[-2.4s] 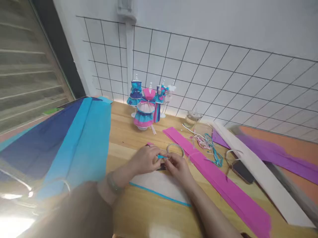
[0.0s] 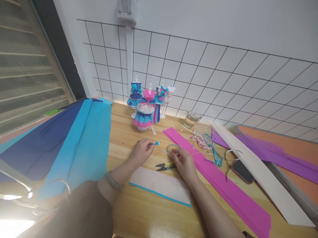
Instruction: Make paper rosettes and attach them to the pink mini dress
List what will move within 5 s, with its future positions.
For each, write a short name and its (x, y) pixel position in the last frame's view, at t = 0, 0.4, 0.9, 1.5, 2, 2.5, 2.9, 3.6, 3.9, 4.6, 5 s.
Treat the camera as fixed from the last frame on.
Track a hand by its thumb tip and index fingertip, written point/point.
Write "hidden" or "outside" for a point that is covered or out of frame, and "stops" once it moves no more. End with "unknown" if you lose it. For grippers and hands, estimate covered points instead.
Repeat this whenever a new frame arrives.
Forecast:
small blue paper rosette: (157, 143) (157, 143) (157, 143) (155, 146) (155, 142) (161, 146) (162, 147) (160, 146) (160, 144) (161, 144) (163, 146)
thin roll of white tape: (174, 151) (174, 150) (171, 146) (171, 145) (165, 149) (166, 151) stops
left hand: (153, 146)/(155, 146) (155, 146)/(156, 147) (158, 146)/(157, 147) (158, 148)/(154, 149) (157, 144)/(154, 146) (161, 150)/(160, 150) (161, 150)/(161, 151) (160, 147)/(158, 149) (160, 146)/(158, 147) (160, 146)/(159, 148) (161, 149)/(160, 150)
right hand: (173, 153)/(171, 152) (168, 153)/(166, 153) (168, 153)/(165, 153) (168, 155)/(165, 154) (165, 157)/(163, 155) (162, 157)/(158, 155) (165, 156)/(161, 157) (166, 153)/(161, 155) (166, 153)/(161, 148) (164, 153)/(161, 155) (165, 154)/(166, 161)

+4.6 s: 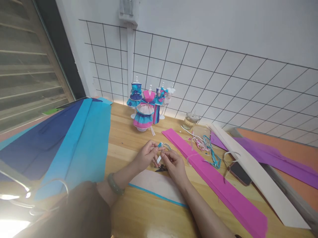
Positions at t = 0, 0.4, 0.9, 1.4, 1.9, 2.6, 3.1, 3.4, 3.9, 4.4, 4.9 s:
small blue paper rosette: (160, 145) (162, 147) (160, 147) (162, 149) (164, 151) (161, 146) (159, 146) (158, 144) (158, 144) (161, 146) (157, 143)
left hand: (159, 147)/(158, 149) (160, 150)/(159, 151) (159, 150)/(158, 152) (160, 152)/(161, 154) (160, 154)/(162, 155) (157, 149)/(158, 150) (159, 148)/(157, 148) (157, 146)/(155, 146) (157, 146)/(156, 147) (159, 149)/(159, 150) (156, 146)/(156, 146)
right hand: (163, 154)/(160, 156) (163, 155)/(165, 162) (162, 157)/(162, 162) (160, 158)/(161, 162) (160, 158)/(160, 161) (159, 158)/(158, 155) (160, 156)/(158, 153) (159, 159)/(159, 149) (165, 154)/(161, 152) stops

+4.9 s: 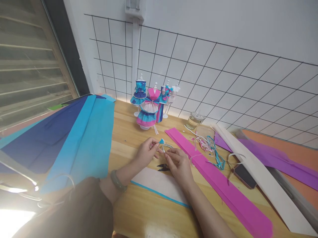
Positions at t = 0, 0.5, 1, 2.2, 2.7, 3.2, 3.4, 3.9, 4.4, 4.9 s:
small blue paper rosette: (161, 141) (166, 146) (163, 144) (167, 149) stops
left hand: (160, 145)/(160, 145) (164, 149)/(164, 151) (162, 146)/(162, 146) (166, 151)/(165, 153) (167, 151)/(166, 153) (167, 152)/(167, 154) (168, 153)/(168, 153) (168, 152)/(166, 154) stops

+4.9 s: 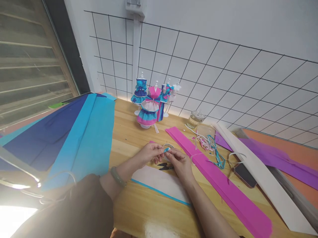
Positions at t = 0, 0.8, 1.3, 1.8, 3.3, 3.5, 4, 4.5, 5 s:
small blue paper rosette: (167, 150) (167, 157) (166, 156) (167, 155) (169, 153) (169, 153) (169, 151) (168, 150) (166, 149)
left hand: (166, 150)/(165, 154) (164, 156)/(163, 159) (165, 157)/(162, 161) (166, 154)/(162, 159) (167, 154)/(168, 157) (166, 153)/(168, 157) (166, 153)/(168, 150) (163, 150)/(166, 152) (164, 150)/(165, 152)

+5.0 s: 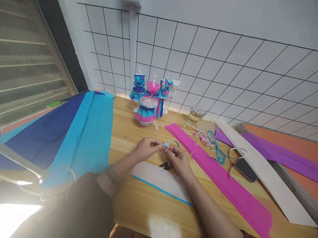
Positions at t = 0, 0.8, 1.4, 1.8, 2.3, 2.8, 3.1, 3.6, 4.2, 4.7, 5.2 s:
small blue paper rosette: (165, 145) (166, 146) (168, 145) (166, 146) (165, 148) (165, 149) (164, 148) (163, 149) stops
left hand: (163, 146)/(164, 148) (164, 146)/(165, 150) (165, 147)/(168, 149) (165, 145)/(164, 150) (163, 148)/(162, 151) (163, 148)/(162, 153) (162, 148)/(163, 152) (162, 148)/(163, 149) (160, 150)/(160, 151) stops
right hand: (166, 149)/(164, 151) (166, 149)/(163, 150) (167, 148)/(164, 145) (166, 149)/(163, 148) (165, 151)/(163, 149) (165, 151)/(163, 150) (165, 151)/(164, 149) (165, 152)/(162, 150) (165, 151)/(162, 152) (165, 154)/(161, 146) (166, 151)/(163, 153)

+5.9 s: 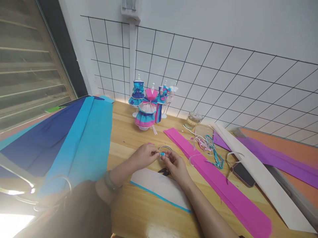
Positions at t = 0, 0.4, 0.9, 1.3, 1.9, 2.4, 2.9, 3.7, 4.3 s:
small blue paper rosette: (162, 155) (161, 148) (160, 145) (158, 143) (157, 141) (159, 142) (161, 144) (161, 145) (157, 142)
thin roll of white tape: (165, 152) (171, 150) (170, 148) (168, 146) (168, 146) stops
black and yellow thread snips: (164, 172) (164, 172) (164, 172) (164, 172) (168, 170) (167, 148) (165, 146) stops
left hand: (160, 155)/(160, 160) (160, 148)/(159, 152) (158, 146)/(159, 147) (156, 144)/(157, 144) (158, 144)/(157, 143) (158, 143)/(157, 143) (159, 144)/(158, 144) (159, 144)/(159, 146) (155, 142)/(155, 142)
right hand: (163, 156)/(161, 154) (165, 155)/(165, 158) (163, 154)/(162, 158) (170, 155)/(168, 151) (179, 168)/(174, 170) (175, 148)/(172, 152) (171, 144)/(171, 151) (170, 145)/(170, 151) (170, 147)/(170, 147)

